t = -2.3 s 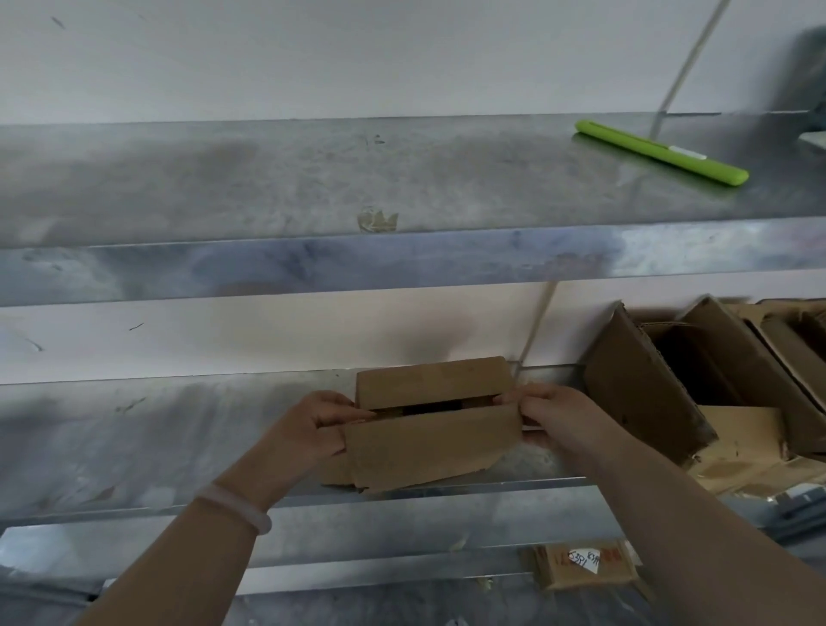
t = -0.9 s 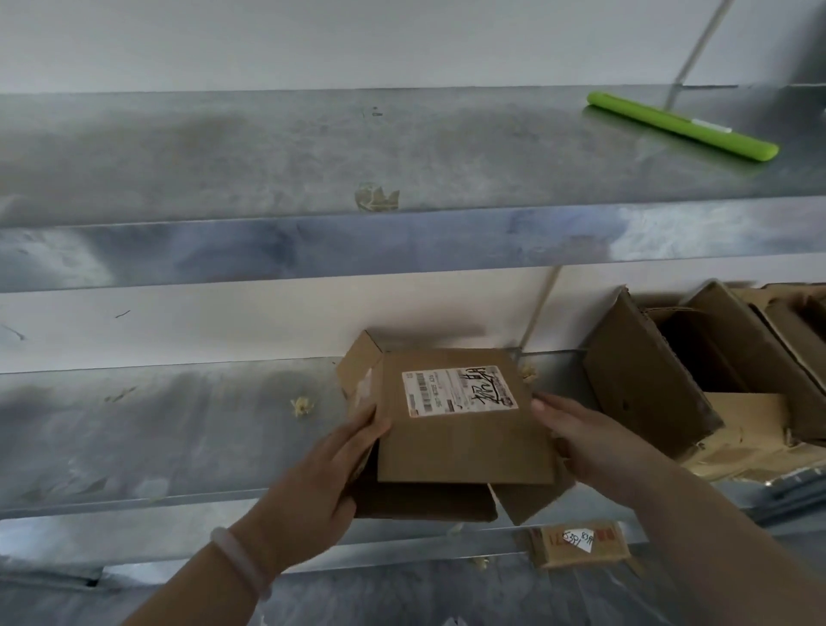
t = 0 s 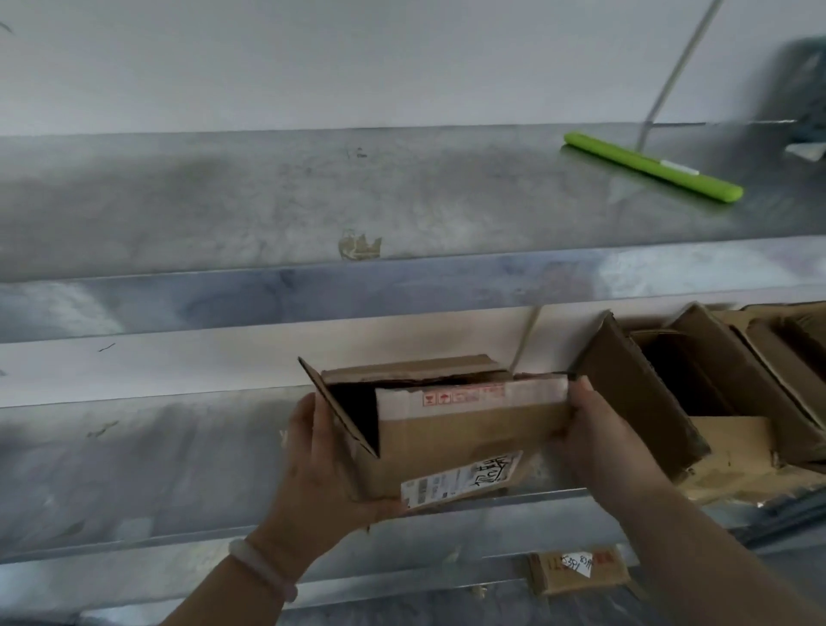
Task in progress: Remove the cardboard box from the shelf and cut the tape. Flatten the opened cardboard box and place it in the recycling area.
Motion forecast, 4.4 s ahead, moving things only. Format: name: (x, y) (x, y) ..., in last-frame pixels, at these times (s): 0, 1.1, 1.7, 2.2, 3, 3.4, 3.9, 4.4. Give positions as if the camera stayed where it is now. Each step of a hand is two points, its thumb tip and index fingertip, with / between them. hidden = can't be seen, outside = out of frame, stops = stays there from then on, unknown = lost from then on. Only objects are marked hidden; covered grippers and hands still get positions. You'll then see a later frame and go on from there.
brown cardboard box with white shipping label and red-printed tape: (439, 436) (433, 446) (408, 480) (401, 463) (416, 469) (441, 511) (393, 521) (144, 578)
left hand: (411, 511)/(334, 389) (393, 462)/(300, 371) (382, 469)/(342, 429) (409, 483)/(385, 440) (354, 484)/(321, 442) (359, 526)/(325, 477) (287, 538)/(252, 514) (43, 620)/outside
right hand: (563, 379)/(525, 379) (551, 342)/(518, 350) (455, 462)/(471, 419) (432, 472)/(454, 436) (486, 465)/(508, 435) (508, 477)/(521, 466) (481, 461)/(488, 454) (307, 482)/(318, 468)

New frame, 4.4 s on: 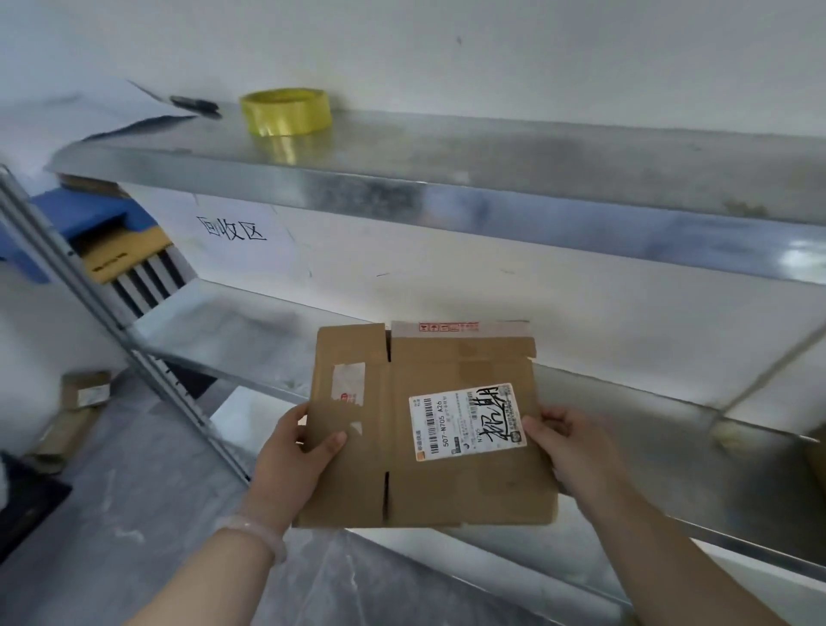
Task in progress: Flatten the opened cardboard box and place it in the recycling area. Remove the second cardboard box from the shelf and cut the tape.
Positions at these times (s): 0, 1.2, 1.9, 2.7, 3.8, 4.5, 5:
brown cardboard box with white shipping label and red-printed tape: (426, 426) (255, 367) (249, 348) (241, 317) stops
left hand: (342, 431)/(316, 405) (162, 329)/(154, 319) (173, 310)/(173, 297) (256, 345)/(289, 330) outside outside outside
right hand: (518, 421)/(525, 415) (286, 348)/(291, 351) (254, 333)/(266, 339) (299, 365)/(340, 343) outside outside outside

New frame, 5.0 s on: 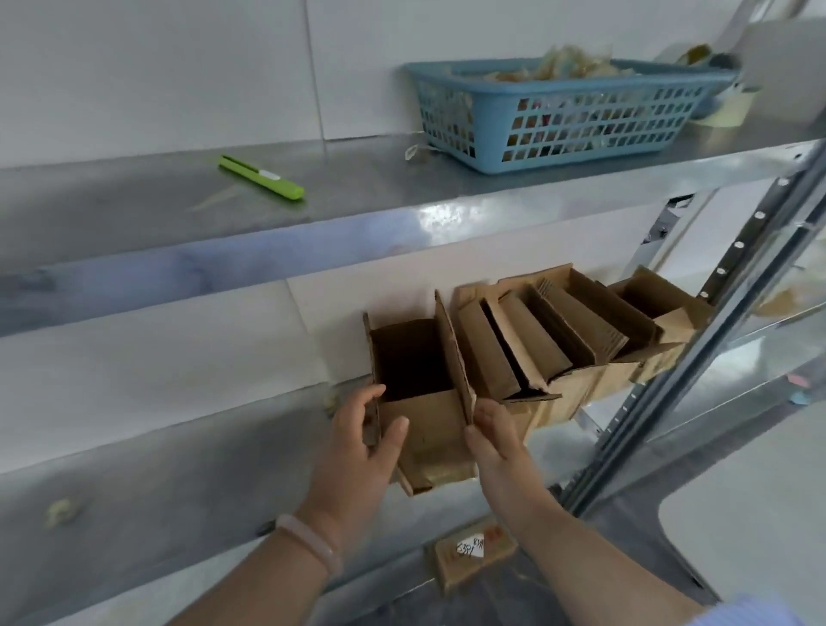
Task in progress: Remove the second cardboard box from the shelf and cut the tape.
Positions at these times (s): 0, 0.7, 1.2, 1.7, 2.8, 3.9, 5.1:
brown cardboard box with clear tape and slanted white label: (419, 400) (387, 420) (314, 406) (296, 425) (297, 430) (298, 424) (284, 438)
left hand: (405, 420)/(389, 389) (354, 458)/(332, 415) (257, 444)/(142, 437) (222, 448)/(204, 422) (164, 476)/(147, 465) (159, 466)/(162, 431) (172, 474)/(173, 478)
right hand: (466, 424)/(459, 403) (419, 446)/(433, 434) (358, 412)/(369, 342) (319, 440)/(289, 389) (321, 431)/(290, 385) (302, 420)/(278, 375) (236, 447)/(236, 404)

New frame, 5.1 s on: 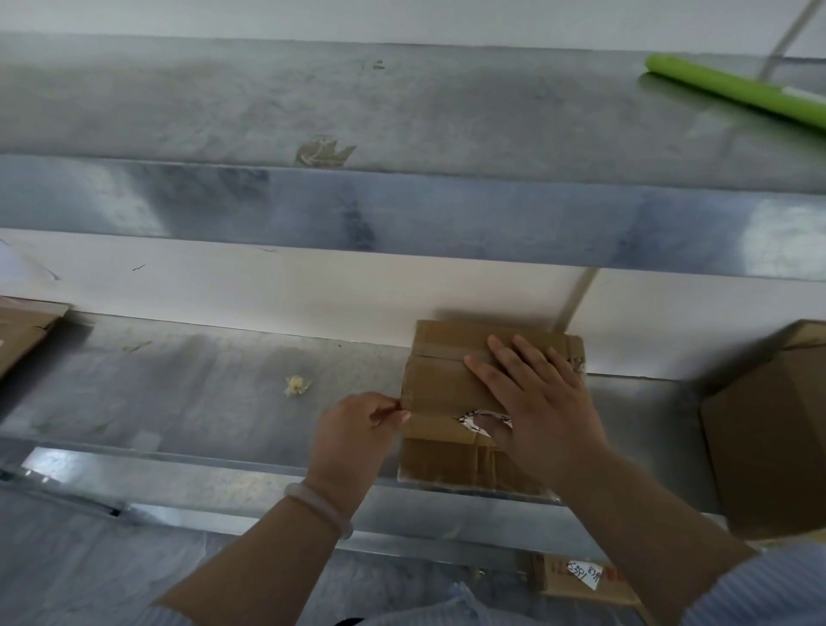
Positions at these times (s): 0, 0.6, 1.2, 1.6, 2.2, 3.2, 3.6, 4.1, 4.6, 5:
brown cardboard box with clear tape and slanted white label: (488, 405) (488, 403) (488, 404) (488, 405) (489, 401) (481, 414) (479, 414) (475, 418) (470, 421) (467, 423)
left hand: (406, 407)/(405, 411) (391, 397)/(394, 406) (402, 410)/(407, 402) (400, 399)/(403, 398) (478, 379)/(466, 357) (479, 383)/(502, 362) (479, 387)/(495, 366) (478, 387)/(495, 365) (470, 391)/(496, 370) (468, 389)/(495, 370)
right hand: (476, 412)/(477, 362) (471, 407)/(474, 358) (473, 408)/(475, 360) (472, 411)/(475, 361) (526, 405)/(561, 342) (570, 442)/(563, 440) (567, 384)/(558, 362) (571, 361)/(565, 366) (563, 386)/(558, 373) (572, 382)/(559, 376)

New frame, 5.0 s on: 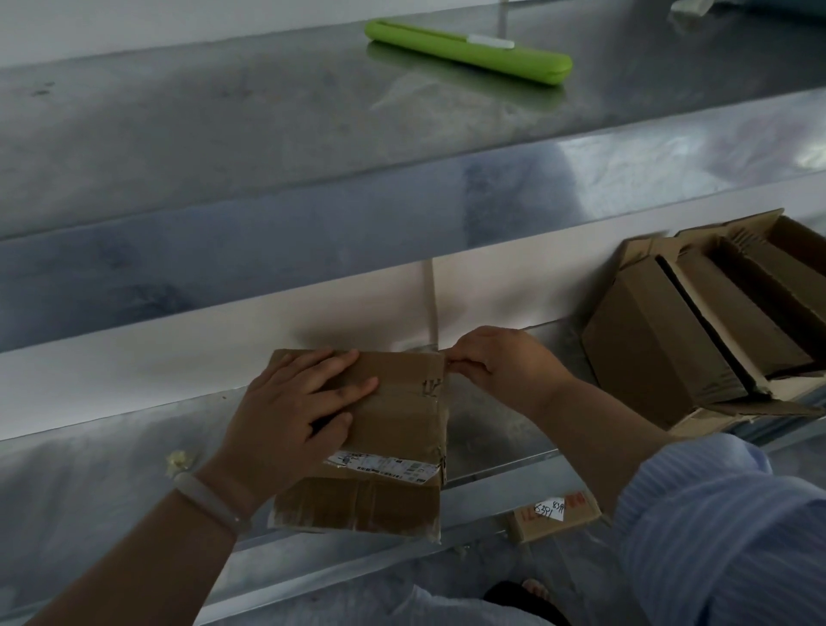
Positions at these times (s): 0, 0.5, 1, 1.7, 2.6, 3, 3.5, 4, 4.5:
brown cardboard box with clear tape and slanted white label: (359, 440) (357, 441) (356, 441) (351, 421) stops
left hand: (345, 408)/(371, 376) (345, 409)/(371, 377) (346, 408)/(371, 377) (347, 388)/(342, 336) (349, 389)/(347, 346) stops
right hand: (452, 360)/(441, 358) (452, 366)/(442, 358) (454, 359)/(447, 361) (434, 362)/(415, 368) (449, 325)/(443, 328) (468, 332)/(461, 324) (436, 382)/(440, 387) (438, 379)/(434, 388) (481, 345)/(468, 328)

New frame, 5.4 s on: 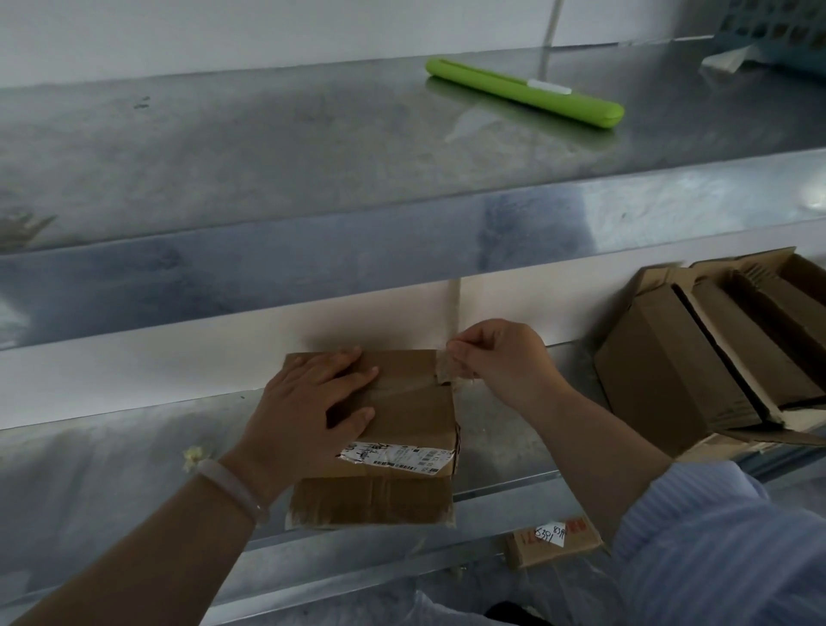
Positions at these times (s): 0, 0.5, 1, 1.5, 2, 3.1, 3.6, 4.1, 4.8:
left hand: (371, 406)/(373, 367) (419, 393)/(397, 361) (457, 370)/(455, 360) (463, 378)/(457, 369) (432, 365)/(440, 354) (436, 349)/(431, 353) (448, 400)/(443, 386) (440, 422)/(438, 406) (437, 414)/(430, 400)
right hand: (448, 342)/(450, 347) (439, 339)/(454, 346) (454, 367)/(461, 352) (455, 378)/(458, 356) (443, 391)/(455, 361) (420, 444)/(449, 367) (460, 407)/(451, 389) (461, 398)/(453, 390) (439, 392)/(423, 380)

